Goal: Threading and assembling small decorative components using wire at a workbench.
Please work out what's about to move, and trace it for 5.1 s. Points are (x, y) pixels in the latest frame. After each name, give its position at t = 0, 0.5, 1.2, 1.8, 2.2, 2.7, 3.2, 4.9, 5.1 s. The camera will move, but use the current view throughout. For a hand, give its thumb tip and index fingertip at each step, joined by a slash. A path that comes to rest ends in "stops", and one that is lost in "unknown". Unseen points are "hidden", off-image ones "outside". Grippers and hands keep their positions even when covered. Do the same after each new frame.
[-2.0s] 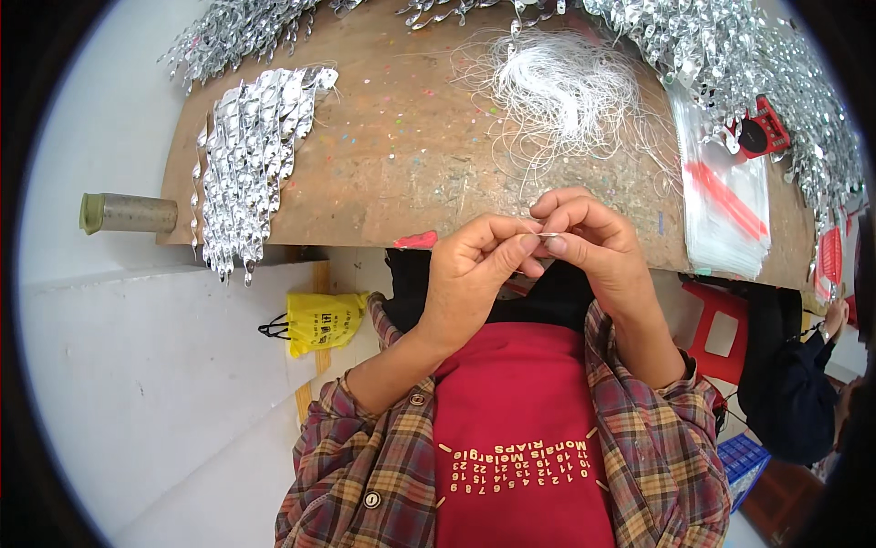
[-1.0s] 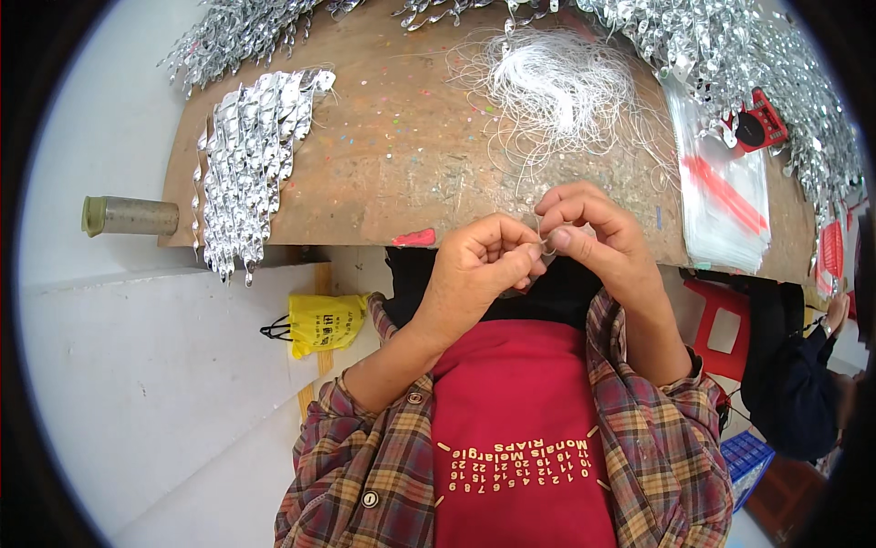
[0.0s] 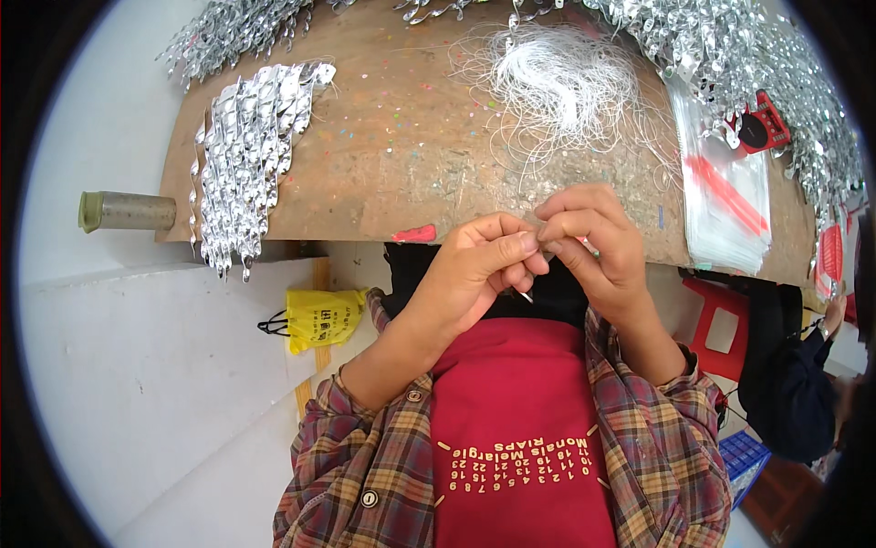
silver twisted metal strip: (524, 293) (520, 295) (523, 279) (525, 277) (564, 223) (603, 165) hidden hidden hidden
silver twisted metal strip: hidden hidden hidden hidden hidden hidden hidden (523, 303) (488, 257)
thin white string: (541, 240) (550, 246) (552, 234) (548, 232) (568, 223) hidden hidden hidden hidden
left hand: (526, 236)/(534, 240) (531, 244)/(534, 242) (532, 247)/(535, 235) (527, 242)/(532, 240) (544, 271)/(561, 259) (529, 236)/(534, 230) (232, 182)/(221, 171) (569, 336)/(593, 261) (509, 280)/(520, 227)
right hand: (552, 241)/(551, 234) (555, 242)/(553, 232) (573, 233)/(577, 227) (544, 251)/(533, 223) (583, 196)/(584, 194) (775, 178)/(768, 162) (697, 168)/(693, 154) (604, 309)/(581, 297) (583, 221)/(572, 200)

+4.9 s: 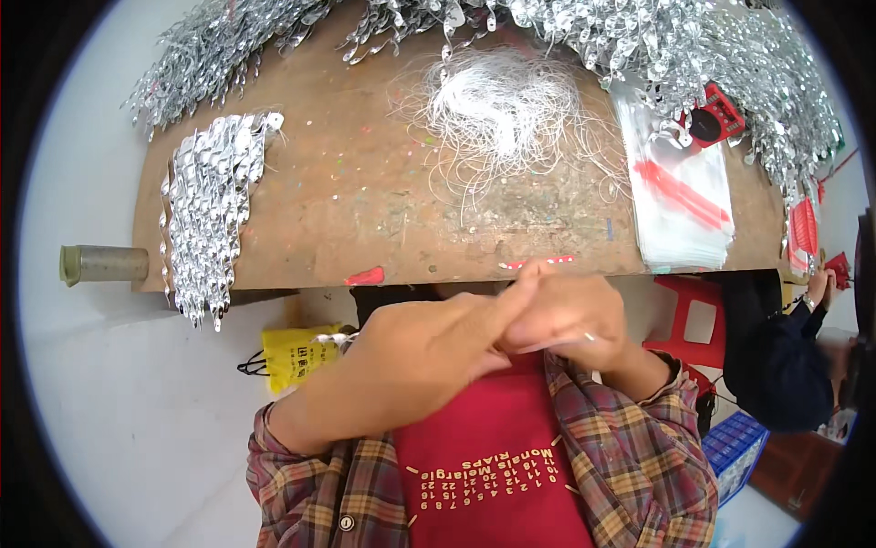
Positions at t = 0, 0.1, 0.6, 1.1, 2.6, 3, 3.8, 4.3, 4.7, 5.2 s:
silver twisted metal strip: (458, 342) (429, 297) (390, 285) (436, 257) (461, 298) (469, 302) (376, 305) (390, 312) (447, 324) (365, 313)
thin white string: hidden hidden hidden (494, 227) (478, 272) (480, 262) (483, 243) (482, 258) (480, 272) (481, 263)
left hand: (509, 368)/(526, 295) (452, 317)/(457, 265) (406, 248)/(408, 220) (434, 263)/(446, 237) (463, 271)/(468, 263) (482, 261)/(480, 242) (425, 297)/(437, 264) (427, 318)/(440, 291) (467, 300)/(476, 287) (472, 270)/(473, 266)
right hand: (540, 340)/(514, 333) (522, 250)/(508, 232) (481, 226)/(472, 219) (527, 232)/(525, 221) (493, 277)/(488, 263) (496, 260)/(483, 266) (543, 199)/(528, 205) (530, 207)/(517, 213) (501, 245)/(489, 251) (499, 261)/(491, 251)

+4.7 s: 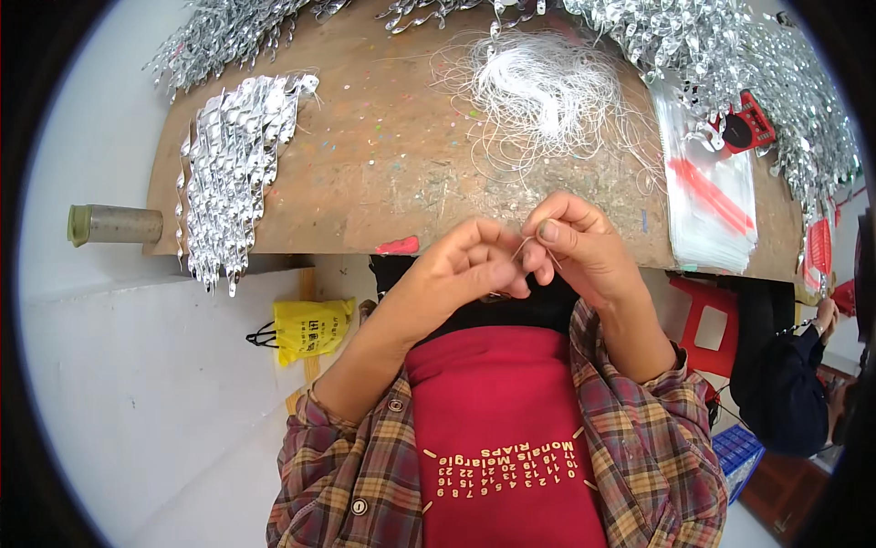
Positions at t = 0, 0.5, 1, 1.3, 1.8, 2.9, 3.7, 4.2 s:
silver twisted metal strip: (486, 297) (401, 281) (396, 277) (395, 277) (401, 272) hidden (618, 274) hidden
thin white string: (524, 247) (524, 238) (526, 228) (528, 227) (525, 236) (545, 229) hidden hidden
left hand: (509, 274)/(517, 262) (515, 245)/(515, 241) (504, 235)/(514, 227) (508, 235)/(513, 233) (509, 241)/(510, 238) (516, 251)/(523, 245) (543, 292)/(561, 274) (233, 174)/(226, 158)
right hand: (548, 221)/(534, 226) (541, 238)/(536, 226) (533, 235)/(533, 232) (537, 239)/(536, 234) (534, 241)/(534, 229) (576, 210)/(567, 208) (749, 163)/(747, 140) (665, 134)/(660, 119)

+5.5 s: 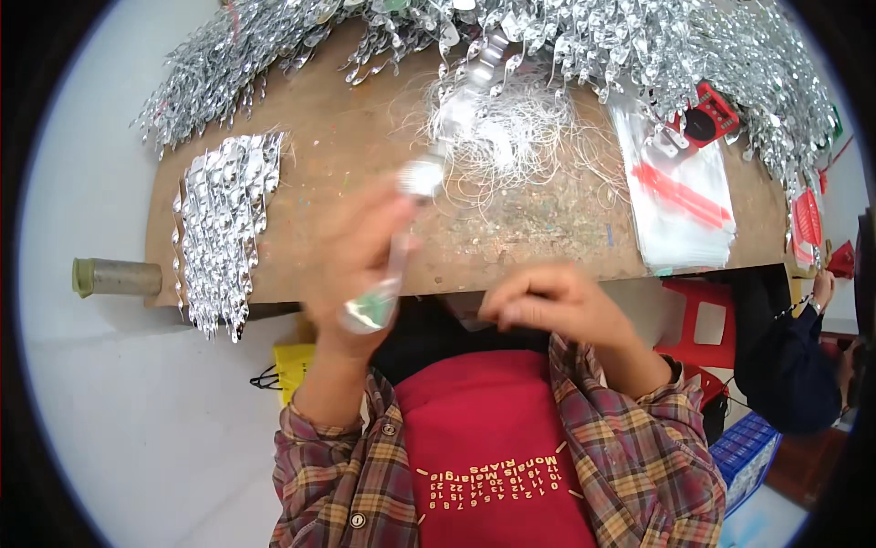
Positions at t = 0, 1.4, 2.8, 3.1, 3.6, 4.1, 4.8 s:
silver twisted metal strip: (427, 171) (426, 264) (414, 250) (408, 236) (409, 230) (405, 253) (434, 239)
thin white string: hidden hidden hidden hidden hidden (467, 234) (468, 254)
left hand: (409, 243)/(409, 206) (430, 270)/(444, 270) (437, 262)/(436, 253) (417, 254)/(425, 233) (413, 248)/(412, 217) (431, 247)/(436, 244) (466, 263)/(463, 264)
right hand: (515, 304)/(495, 300) (499, 216)/(492, 211) (500, 227)/(500, 220) (511, 218)/(504, 211) (492, 221)/(490, 216) (480, 233)/(483, 229) (487, 250)/(478, 243)

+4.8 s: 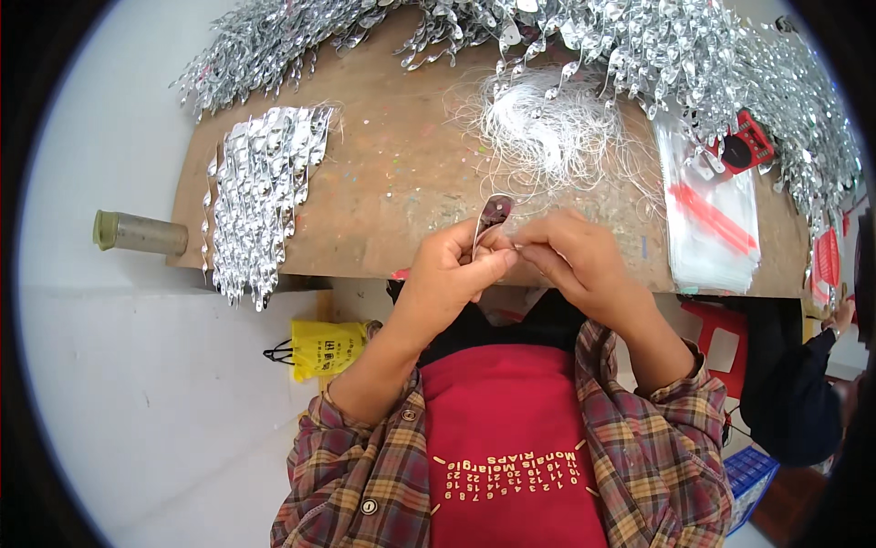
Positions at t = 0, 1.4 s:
silver twisted metal strip: (485, 227) (513, 238)
thin white string: (516, 247) (547, 238)
left hand: (513, 255)/(509, 255) (524, 272)/(522, 220)
right hand: (535, 245)/(528, 237) (571, 245)/(575, 243)

